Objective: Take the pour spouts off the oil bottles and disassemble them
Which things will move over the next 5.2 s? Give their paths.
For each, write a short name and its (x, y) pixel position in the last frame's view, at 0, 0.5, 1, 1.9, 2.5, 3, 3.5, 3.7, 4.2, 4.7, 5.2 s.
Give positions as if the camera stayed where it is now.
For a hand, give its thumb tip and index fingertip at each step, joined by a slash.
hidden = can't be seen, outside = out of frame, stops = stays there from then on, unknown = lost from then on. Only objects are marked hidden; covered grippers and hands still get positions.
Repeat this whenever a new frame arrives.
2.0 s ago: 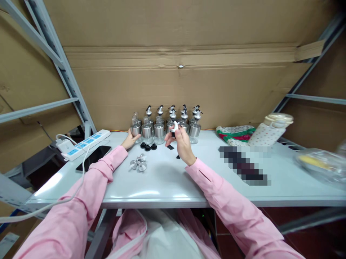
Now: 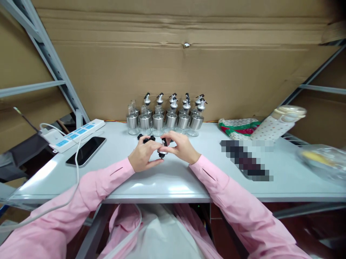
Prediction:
silver pour spout: (162, 150) (159, 154) (164, 160) (163, 163) (164, 163) (164, 163) (164, 164) (164, 163) (164, 163) (163, 161) (161, 153)
black spout lever: (164, 142) (164, 149) (167, 151) (182, 142) (188, 139) (180, 139) (173, 139) (172, 138) (170, 139) (171, 138) hidden
small black spout cap: hidden hidden hidden (167, 153) (168, 154) (168, 154) (168, 154) (168, 154) (167, 154) (167, 153) (163, 145)
black rubber stopper: (161, 155) (161, 159) (160, 164) (160, 166) (160, 166) (160, 166) (160, 166) (160, 166) (160, 166) (159, 164) hidden
left hand: (163, 160)/(163, 148) (165, 159)/(161, 153) (166, 163)/(164, 159) (166, 167)/(163, 162) (166, 169)/(164, 162) (166, 169)/(164, 163) (166, 169)/(164, 163) (166, 169)/(164, 163) (166, 168)/(164, 162) (166, 168)/(164, 161) (163, 158)/(162, 155)
right hand: (159, 151)/(159, 140) (157, 159)/(159, 145) (164, 156)/(167, 153) (183, 137)/(179, 138) (191, 140)/(187, 140) (182, 141)/(178, 141) (177, 140)/(170, 140) (176, 138)/(168, 138) (174, 141)/(166, 141) (175, 142)/(167, 142) (166, 144)/(161, 144)

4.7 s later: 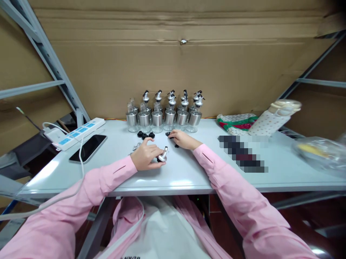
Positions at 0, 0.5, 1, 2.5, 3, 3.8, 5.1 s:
silver pour spout: (163, 156) (160, 149) (162, 150) (161, 149) (161, 149) (161, 150) (157, 147)
small black spout cap: (166, 148) (163, 141) (166, 141) (181, 143) (179, 144) (178, 146) hidden
black rubber stopper: (159, 159) hidden hidden hidden hidden hidden (153, 148)
left hand: (165, 162)/(163, 156) (162, 153)/(161, 150) (165, 156)/(163, 149) (163, 154)/(163, 148) (163, 154)/(163, 149) (163, 155)/(163, 150) (160, 151)/(157, 149)
right hand: (174, 138)/(167, 139) (165, 140)/(160, 140) (165, 139)/(165, 144) (182, 144)/(182, 145) (183, 143)/(180, 145) (180, 147)/(173, 143) (160, 147)/(160, 143)

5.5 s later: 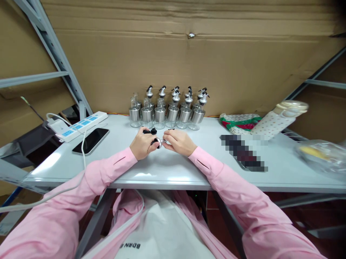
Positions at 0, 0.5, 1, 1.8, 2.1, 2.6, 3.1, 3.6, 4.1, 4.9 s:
silver pour spout: (159, 142) (158, 140) (157, 138) (160, 134) (159, 134) (152, 128) (158, 120) (156, 125) (154, 135) (150, 144)
black rubber stopper: (155, 142) (154, 140) (154, 139) (155, 134) (154, 134) (147, 129) (137, 121) (139, 132) (141, 133) hidden
left hand: (160, 143)/(156, 146) (158, 131)/(149, 145) (158, 128)/(150, 144) (158, 139)/(154, 137) (156, 140)/(153, 135) (146, 128)/(148, 125) (139, 122)/(137, 125) (138, 132)/(141, 130) (139, 134)/(145, 131) (150, 148)/(154, 134)
right hand: (162, 144)/(163, 140) (166, 141)/(161, 140) (166, 142)/(158, 137) (164, 137)/(161, 134) (162, 138)/(163, 139) (153, 123)/(160, 133) (161, 123)/(157, 121) (160, 125)/(156, 123) (158, 136)/(155, 136) (154, 144)/(152, 142)

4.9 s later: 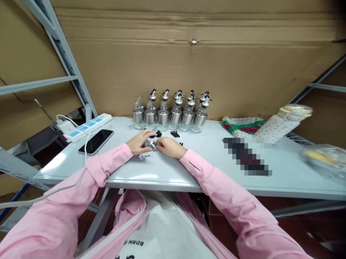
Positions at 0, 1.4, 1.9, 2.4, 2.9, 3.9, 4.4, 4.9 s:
silver pour spout: (153, 145) (152, 156) stops
left hand: (153, 150)/(157, 135) (147, 136)/(144, 131) (143, 136)/(144, 135) (145, 132)/(147, 134) (156, 163)/(158, 152) (154, 149)/(155, 145) (154, 147)/(157, 144) (153, 142)/(156, 141)
right hand: (157, 145)/(155, 144) (155, 145)/(152, 133) (155, 146)/(154, 140) (157, 140)/(155, 135) (150, 167)/(151, 136) (151, 171)/(152, 139) (157, 142)/(158, 123) (176, 100)/(184, 93)

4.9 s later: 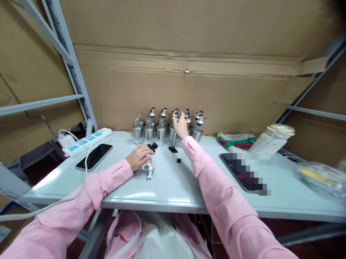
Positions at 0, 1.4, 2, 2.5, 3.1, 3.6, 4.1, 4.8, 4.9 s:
glass oil bottle with steel sleeve: (173, 132) (165, 165) (167, 167) (170, 158) (174, 149) (182, 134) (180, 136) (174, 134) (174, 134)
silver pour spout: (176, 117) (171, 142) (173, 141) (180, 131) (187, 119) (179, 112) (175, 117) (164, 148) (162, 147)
black spout lever: hidden (172, 136) (172, 137) (180, 125) (189, 112) (178, 108) (176, 111) (162, 141) (162, 141)
left hand: (152, 158)/(155, 157) (151, 156)/(155, 152) (152, 157)/(156, 153) (152, 157)/(156, 153) (152, 157)/(156, 149) (152, 157)/(156, 149) (153, 156)/(155, 149) (166, 155)/(162, 151) (163, 154)/(160, 150)
right hand: (173, 117)/(180, 111) (169, 145)/(165, 140) (175, 143)/(170, 139) unknown

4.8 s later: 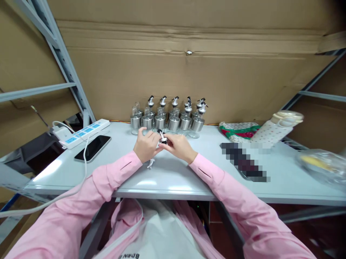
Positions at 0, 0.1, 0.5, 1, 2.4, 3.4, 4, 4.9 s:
silver pour spout: (163, 138) (161, 137) (162, 143) (158, 150) (160, 158) (146, 143) (147, 146) (147, 146)
black spout lever: (161, 132) (161, 131) (165, 136) (164, 145) (161, 151) (182, 136) (178, 140) (173, 140)
left hand: (165, 145)/(161, 141) (162, 145)/(159, 140) (159, 152)/(161, 145) (165, 157)/(156, 150) (167, 166)/(156, 161) (152, 147)/(150, 142) (152, 150)/(149, 146) (153, 151)/(150, 147)
right hand: (159, 144)/(161, 141) (162, 143)/(161, 141) (165, 146)/(162, 134) (161, 152)/(161, 142) (163, 160)/(154, 149) (184, 136)/(181, 136) (183, 141)/(175, 141) (175, 142)/(170, 143)

